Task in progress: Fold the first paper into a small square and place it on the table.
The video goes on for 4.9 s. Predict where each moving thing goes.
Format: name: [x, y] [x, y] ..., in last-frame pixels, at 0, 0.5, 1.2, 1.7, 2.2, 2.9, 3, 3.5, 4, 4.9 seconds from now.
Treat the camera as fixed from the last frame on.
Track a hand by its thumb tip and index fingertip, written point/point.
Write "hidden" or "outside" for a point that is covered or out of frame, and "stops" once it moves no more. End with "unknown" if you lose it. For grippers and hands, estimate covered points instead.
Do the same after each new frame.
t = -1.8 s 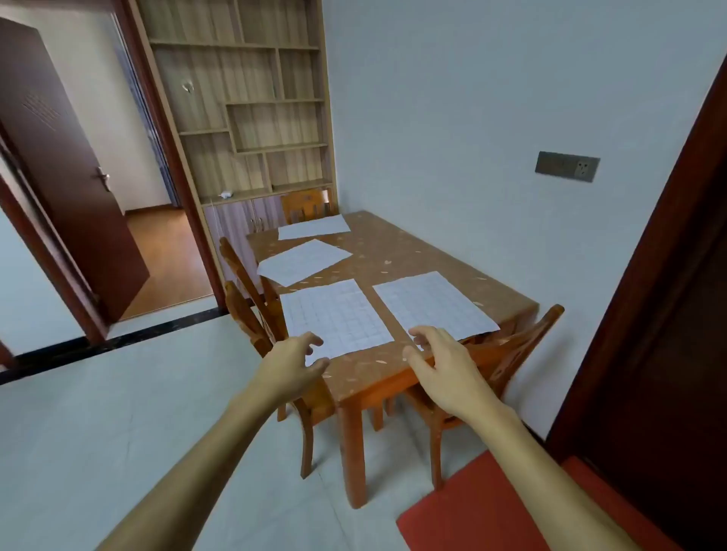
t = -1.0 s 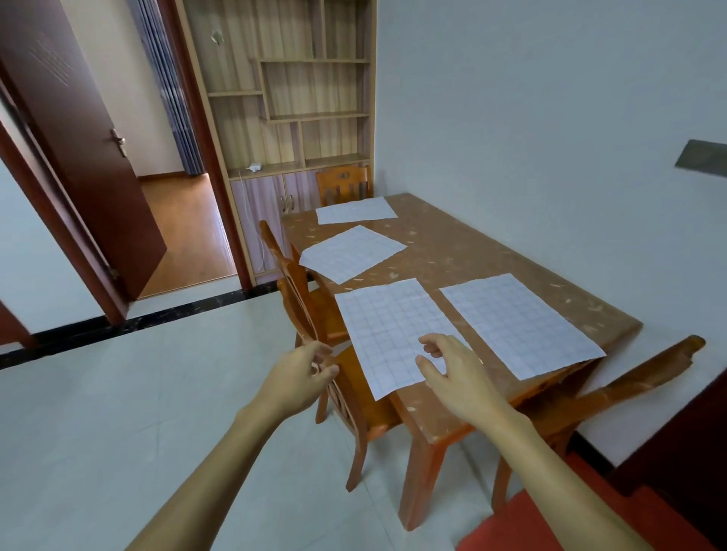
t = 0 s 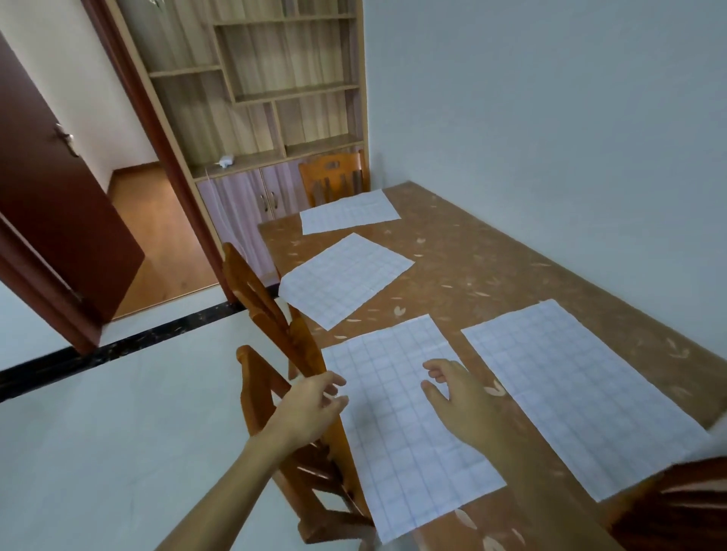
white grid-patterned sheet: [403, 415] [403, 415] [403, 415] [412, 408] [421, 407] [439, 381] [442, 380] [452, 390] [479, 356] [469, 276]
left hand: [349, 391]/[348, 378] [341, 356]/[342, 353] [363, 354]/[361, 356] [354, 355]/[344, 339] [363, 345]/[355, 346] [401, 311]/[400, 328] [409, 306]/[409, 326] [435, 290]/[457, 322] [440, 279]/[438, 279] [431, 227]/[444, 237]
right hand: [426, 380]/[424, 363] [412, 362]/[410, 354] [431, 341]/[424, 339] [426, 322]/[418, 309] [431, 325]/[433, 323] [435, 315]/[435, 311] [436, 321]/[434, 316] [453, 330]/[445, 308] [495, 294]/[485, 290] [525, 211]/[505, 258]

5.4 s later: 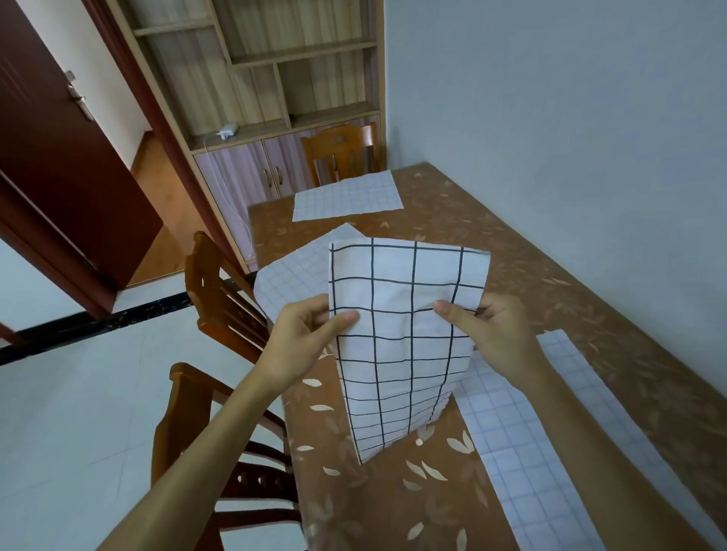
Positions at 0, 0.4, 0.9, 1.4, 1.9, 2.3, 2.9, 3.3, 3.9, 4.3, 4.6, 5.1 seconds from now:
white grid-patterned sheet: [400, 341] [396, 341] [392, 390] [363, 411] [389, 432] [406, 419] [443, 417] [439, 425] [439, 403] [456, 399] [454, 422] [450, 428]
left hand: [352, 311]/[359, 302] [329, 297]/[352, 313] [307, 287]/[336, 297] [310, 324]/[318, 307] [331, 363]/[341, 320] [352, 358]/[361, 329] [382, 357]/[384, 334] [365, 343]/[389, 344] [376, 351]/[374, 330] [382, 352]/[399, 353] [383, 357]/[376, 355] [357, 361]/[384, 350]
right hand: [439, 306]/[437, 306] [452, 294]/[459, 307] [468, 310]/[444, 301] [504, 319]/[458, 293] [448, 364]/[461, 306] [458, 381]/[459, 357] [499, 358]/[485, 337] [523, 355]/[511, 343] [496, 361]/[487, 318] [501, 352]/[488, 337] [500, 349]/[488, 332] [510, 350]/[498, 337]

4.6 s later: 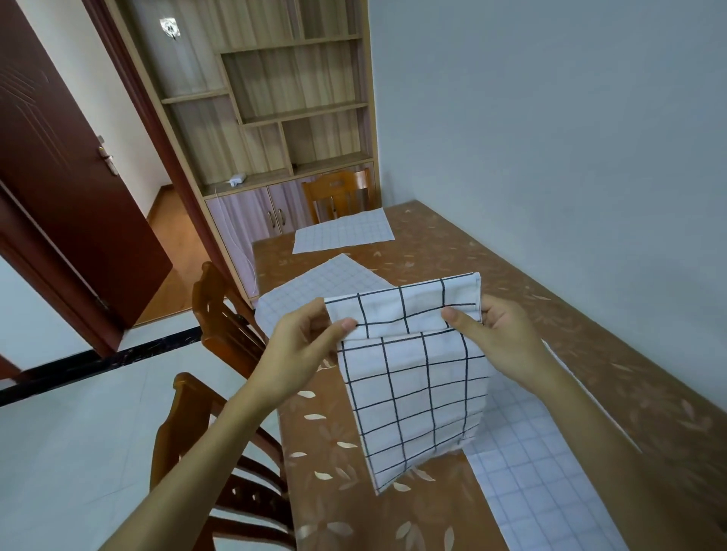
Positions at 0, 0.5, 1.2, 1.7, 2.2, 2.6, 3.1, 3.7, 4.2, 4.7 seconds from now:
white grid-patterned sheet: [411, 373] [408, 378] [398, 362] [390, 351] [402, 375] [399, 359] [395, 362] [388, 346] [394, 344] [405, 371]
left hand: [351, 319]/[348, 324] [332, 327]/[351, 312] [316, 304]/[342, 296] [334, 309]/[326, 272] [348, 326]/[353, 300] [337, 334]/[340, 302] [316, 322]/[335, 324] [335, 321]/[336, 300] [339, 342]/[348, 319] [350, 339]/[345, 310]
right hand: [444, 310]/[436, 299] [457, 315]/[443, 301] [466, 318]/[445, 318] [430, 314]/[423, 301] [439, 300]/[433, 303] [443, 315]/[437, 301] [455, 324]/[444, 318] [471, 291]/[444, 279] [435, 317]/[426, 301] [436, 300]/[427, 285]

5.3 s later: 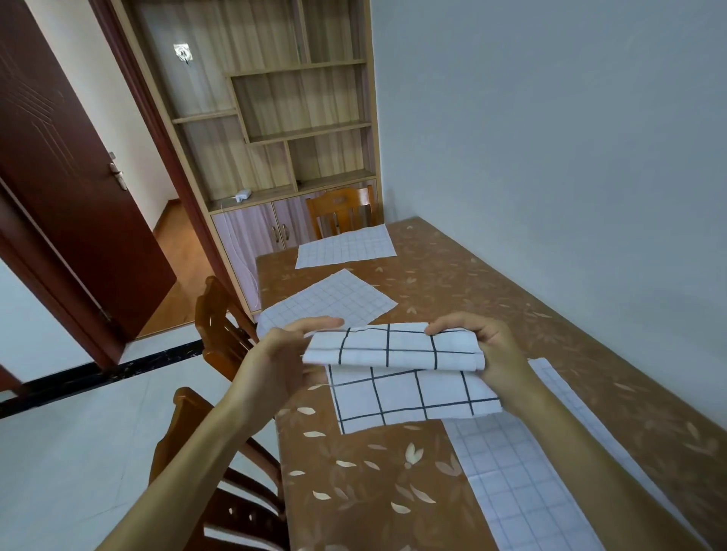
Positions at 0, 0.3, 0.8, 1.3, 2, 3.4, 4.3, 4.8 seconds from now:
white grid-patterned sheet: [403, 375] [403, 378] [388, 373] [385, 362] [361, 322] [379, 392] [385, 388] [385, 378]
left hand: [314, 326]/[343, 328] [338, 350]/[338, 316] [353, 344]/[347, 315] [385, 387]/[374, 331] [359, 326]/[353, 313] [382, 375]/[384, 365] [357, 356]/[376, 356] [371, 367]/[368, 352]
right hand: [443, 340]/[428, 335] [446, 318]/[418, 326] [421, 338]/[417, 337] [398, 331]/[403, 305] [385, 362]/[386, 349] [400, 336]/[405, 296] [407, 365]/[382, 352] [386, 372]/[388, 347]

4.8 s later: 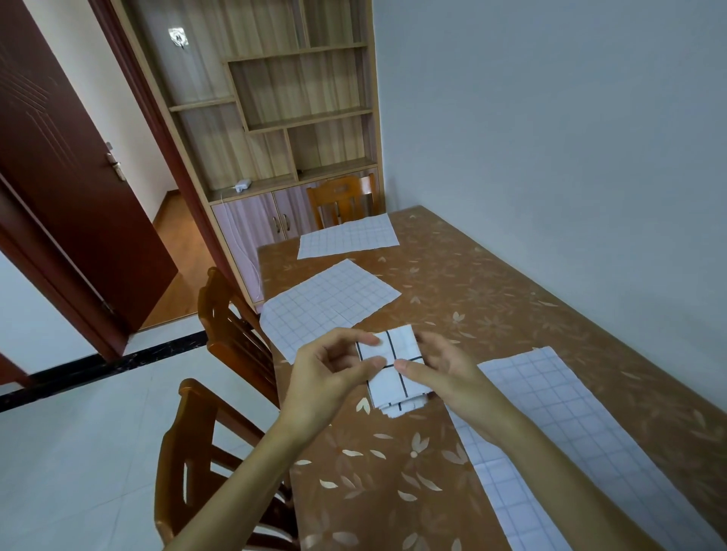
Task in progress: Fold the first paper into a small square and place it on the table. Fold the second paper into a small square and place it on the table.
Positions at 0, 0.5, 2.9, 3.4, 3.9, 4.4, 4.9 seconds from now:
white grid-patterned sheet: [394, 369] [373, 408] [329, 464] stops
white grid-patterned sheet: [562, 449] [562, 449] [562, 449] [562, 449] [562, 449] [562, 449] [546, 437]
left hand: [380, 358]/[376, 343] [364, 389]/[363, 405] [377, 481]/[375, 462] [518, 514]/[508, 479] [529, 447]/[518, 427] [472, 400]/[467, 391] [483, 383]/[471, 361]
right hand: [396, 363]/[396, 338] [381, 405]/[381, 409] [417, 478]/[412, 471] [577, 511]/[567, 485] [591, 456]/[584, 444] [544, 397]/[541, 393] [501, 383]/[493, 355]

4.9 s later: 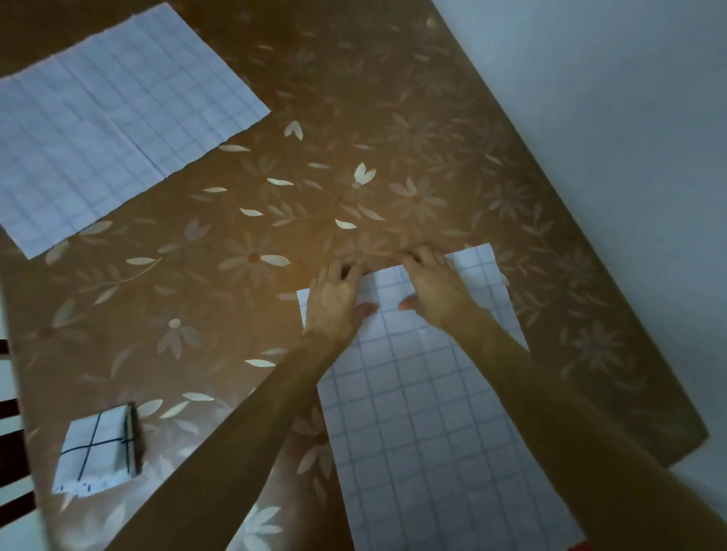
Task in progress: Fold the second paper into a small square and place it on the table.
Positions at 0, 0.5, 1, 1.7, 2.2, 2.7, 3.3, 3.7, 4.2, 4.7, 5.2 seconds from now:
white grid-patterned sheet: [437, 409] [454, 470] outside hidden hidden hidden hidden hidden hidden hidden hidden
left hand: [372, 308]/[363, 268] [370, 335]/[368, 329] [463, 467]/[434, 462] unknown
right hand: [400, 307]/[401, 257] [453, 335]/[457, 322] [659, 430]/[652, 387] unknown

